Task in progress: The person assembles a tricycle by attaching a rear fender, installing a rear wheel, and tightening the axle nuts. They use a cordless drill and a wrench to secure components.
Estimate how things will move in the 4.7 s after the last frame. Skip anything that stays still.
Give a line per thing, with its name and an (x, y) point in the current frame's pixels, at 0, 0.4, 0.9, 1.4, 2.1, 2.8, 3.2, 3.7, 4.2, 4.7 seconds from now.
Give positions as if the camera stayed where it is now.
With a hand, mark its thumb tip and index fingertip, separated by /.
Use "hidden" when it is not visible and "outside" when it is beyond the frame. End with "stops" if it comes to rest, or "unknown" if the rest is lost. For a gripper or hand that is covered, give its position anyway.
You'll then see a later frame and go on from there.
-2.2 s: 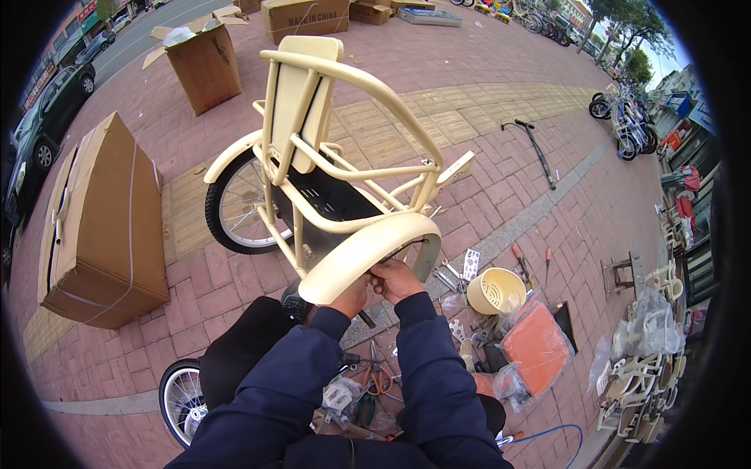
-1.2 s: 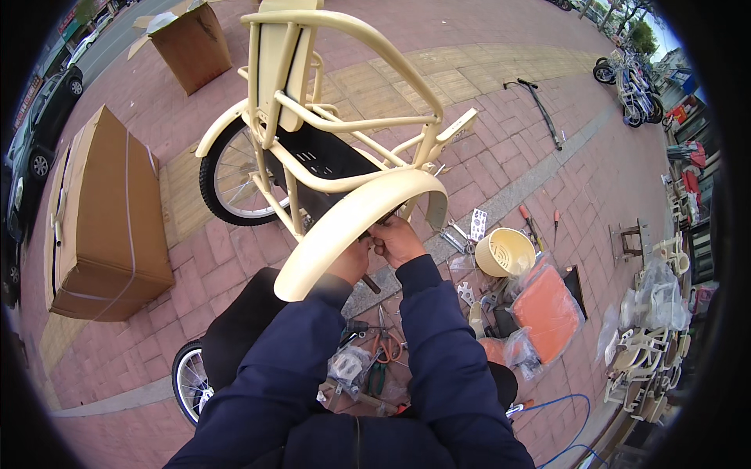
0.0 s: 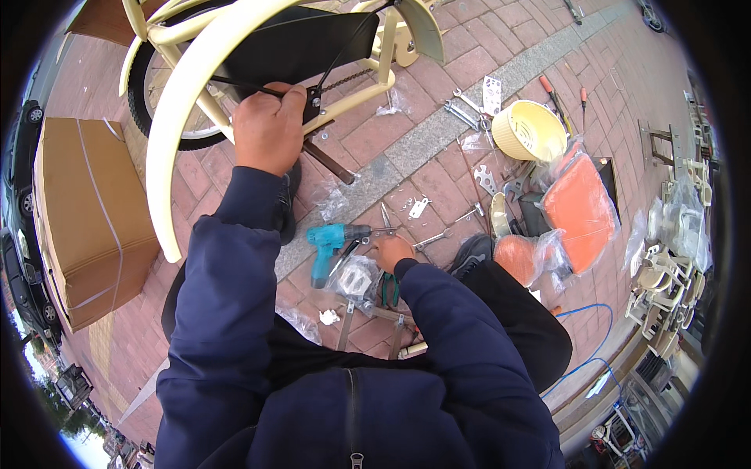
cream fender with black stays: (223, 35) (184, 30) (199, 22) outside outside outside outside outside outside outside
left hand: (296, 101)/(300, 93) (294, 85)/(295, 86) (293, 84)/(297, 80) (292, 65)/(295, 79) (300, 64)/(294, 65) (292, 57)/(284, 80) (295, 58)/(285, 77) (296, 59)/(288, 80) (301, 76)/(296, 73) (286, 84)/(288, 76)
right hand: (374, 250)/(377, 246) (430, 222)/(435, 222) (374, 241)/(376, 241) (388, 192)/(383, 190) (284, 94)/(288, 83) (314, 82)/(323, 79) (305, 81)/(313, 79) (307, 88)/(314, 85) (316, 90)/(311, 81) (341, 92)/(332, 74)

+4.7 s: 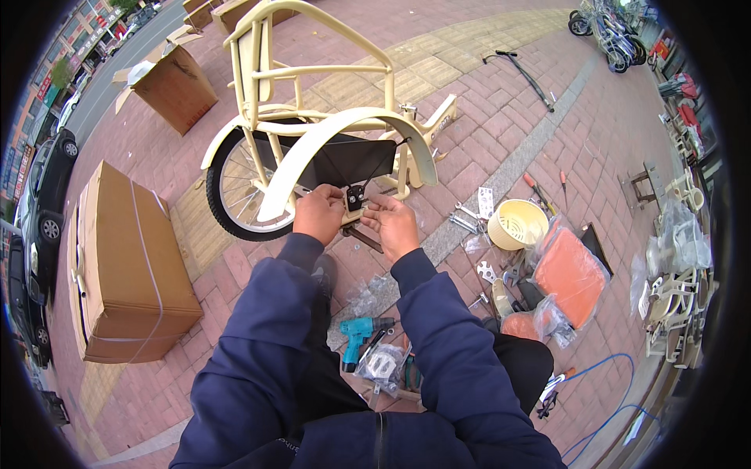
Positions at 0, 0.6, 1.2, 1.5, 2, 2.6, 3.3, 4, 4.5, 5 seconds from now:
cream fender with black stays: (337, 122) (344, 129) (340, 127) (341, 128) (337, 130) (326, 115) (331, 139) (350, 125) (334, 119) (330, 120)
teal cordless drill: (357, 333) (357, 333) (357, 333) (357, 333) (357, 333) (357, 333) (361, 336) (384, 349) (444, 279) (423, 261)
left hand: (340, 202)/(339, 196) (354, 216)/(357, 206) (340, 198)/(339, 194) (344, 200)/(345, 201) (345, 201)/(348, 198) (353, 197)/(345, 194) (352, 202)/(346, 200) (359, 196)/(352, 193) (353, 195)/(346, 191) (351, 195)/(345, 191)
right hand: (376, 210)/(369, 197) (355, 201)/(358, 210) (364, 208)/(363, 198) (360, 213)/(358, 201) (361, 215)/(358, 203) (398, 213)/(392, 204) (345, 352)/(376, 347) (405, 361)/(401, 362) (432, 313)/(428, 286) (414, 289)/(414, 286)

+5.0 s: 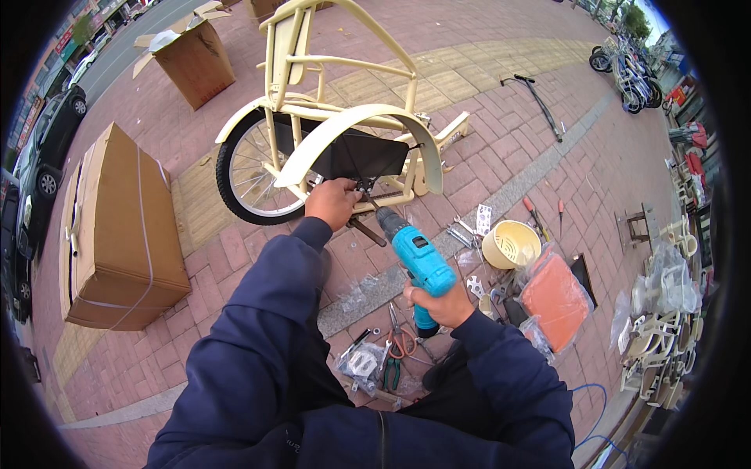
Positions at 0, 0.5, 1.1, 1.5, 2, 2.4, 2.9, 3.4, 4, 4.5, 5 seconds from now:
teal cordless drill: (422, 264) (435, 250) (439, 247) (440, 246) (439, 246) (439, 246) (440, 246) (444, 247) stops
right hand: (408, 291)/(408, 288) (423, 278)/(410, 261) (424, 273)/(419, 263) (424, 271)/(415, 261) (422, 271)/(416, 264) (423, 271)/(415, 264) (421, 272)/(411, 261) (427, 273)/(417, 261) (429, 266)/(419, 260) stops

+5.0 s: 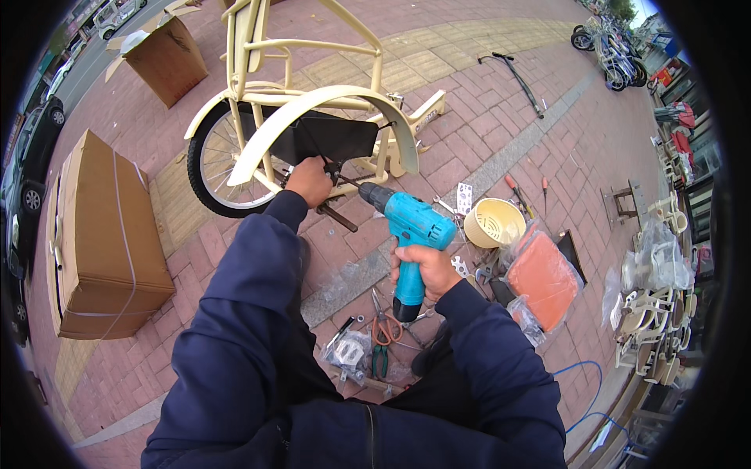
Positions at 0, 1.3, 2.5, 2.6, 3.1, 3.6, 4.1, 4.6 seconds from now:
cream fender with black stays: (309, 100) (224, 130) (298, 91) (299, 91) (303, 99) (317, 109) stops
teal cordless drill: (417, 225) (364, 354) stops
small silver wrench: hidden hidden hidden hidden hidden (383, 247) (354, 177) (353, 175)
left hand: (323, 176)/(329, 165) (329, 169)/(315, 167) (320, 187)/(311, 186) (319, 188)/(311, 187) (323, 185)/(313, 185) (330, 179)/(328, 174) stops
right hand: (400, 251)/(392, 247) (382, 358)/(382, 351) (371, 330)/(373, 333) (372, 329)/(375, 331) (366, 322)/(372, 323) (392, 251)/(397, 254) (359, 176)/(369, 178) (354, 169)/(368, 165)

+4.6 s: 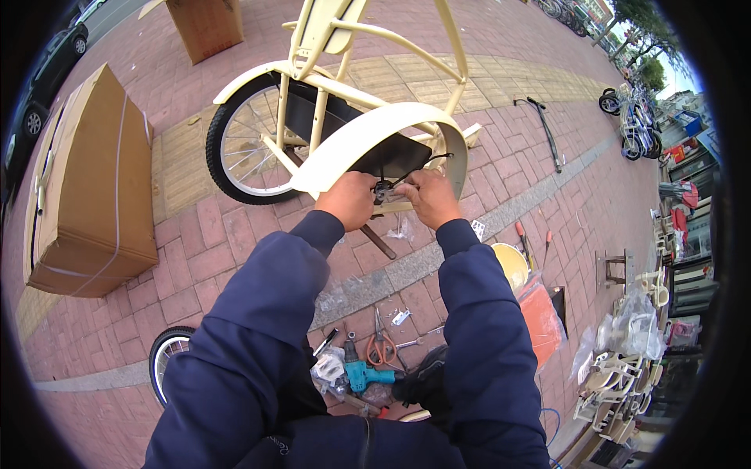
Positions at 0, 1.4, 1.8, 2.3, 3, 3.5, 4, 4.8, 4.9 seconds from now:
cream fender with black stays: (375, 122) (385, 119) (389, 118) stops
spoked wheel with black tire: (174, 366) (174, 366) (174, 366) (174, 366) (174, 366) (174, 366) (192, 385) (115, 361) (79, 362)
small silver wrench: (390, 193) (398, 192) (395, 196) (398, 202) (384, 360) (375, 361) stops
left hand: (367, 193)/(371, 190) (369, 200)/(363, 192) (369, 199)/(359, 195) (368, 196)/(363, 190) (347, 183)/(341, 166) (186, 310)/(181, 300) (235, 411)/(225, 411) (134, 367)/(142, 375) (106, 355)/(116, 360)
right hand: (395, 188)/(408, 187) (397, 189)/(405, 190) (392, 193)/(395, 200) (396, 196)/(397, 207) (377, 358)/(382, 361) (385, 335)/(387, 335) (383, 343)/(387, 348) (387, 302)/(390, 294) (413, 298)/(413, 284)

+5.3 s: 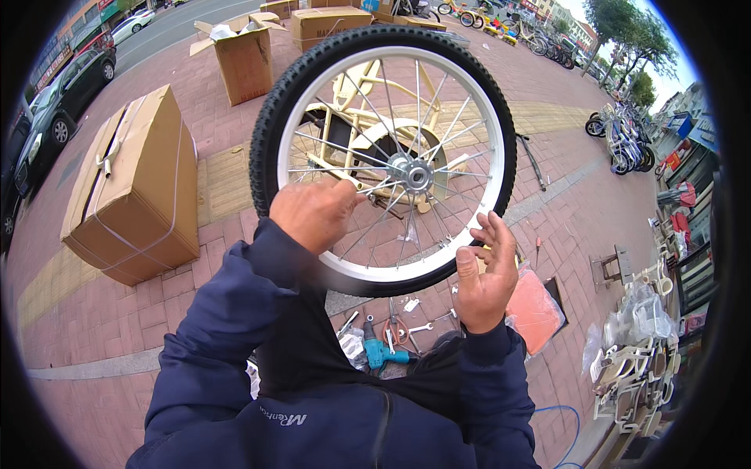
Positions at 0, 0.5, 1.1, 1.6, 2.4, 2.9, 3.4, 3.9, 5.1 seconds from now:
spoked wheel with black tire: (399, 168) (416, 247) (404, 221) (397, 215) (390, 215) (391, 217) (391, 217) (391, 217) (383, 213)
left hand: (354, 202)/(339, 204) (404, 271)/(398, 268) (360, 138)/(350, 138) (380, 147)/(367, 132) (378, 145)/(367, 130) (378, 145)/(367, 131) (380, 146)/(368, 131) (381, 147)/(368, 132) (372, 172)/(345, 155)
right hand: (462, 249)/(490, 221) (433, 261)/(423, 270) (419, 228)/(421, 237) (402, 232)/(412, 226) (395, 228)/(410, 226) (405, 234)/(397, 234) (388, 236)/(382, 244) (388, 235)/(411, 227) (419, 319)/(421, 318)

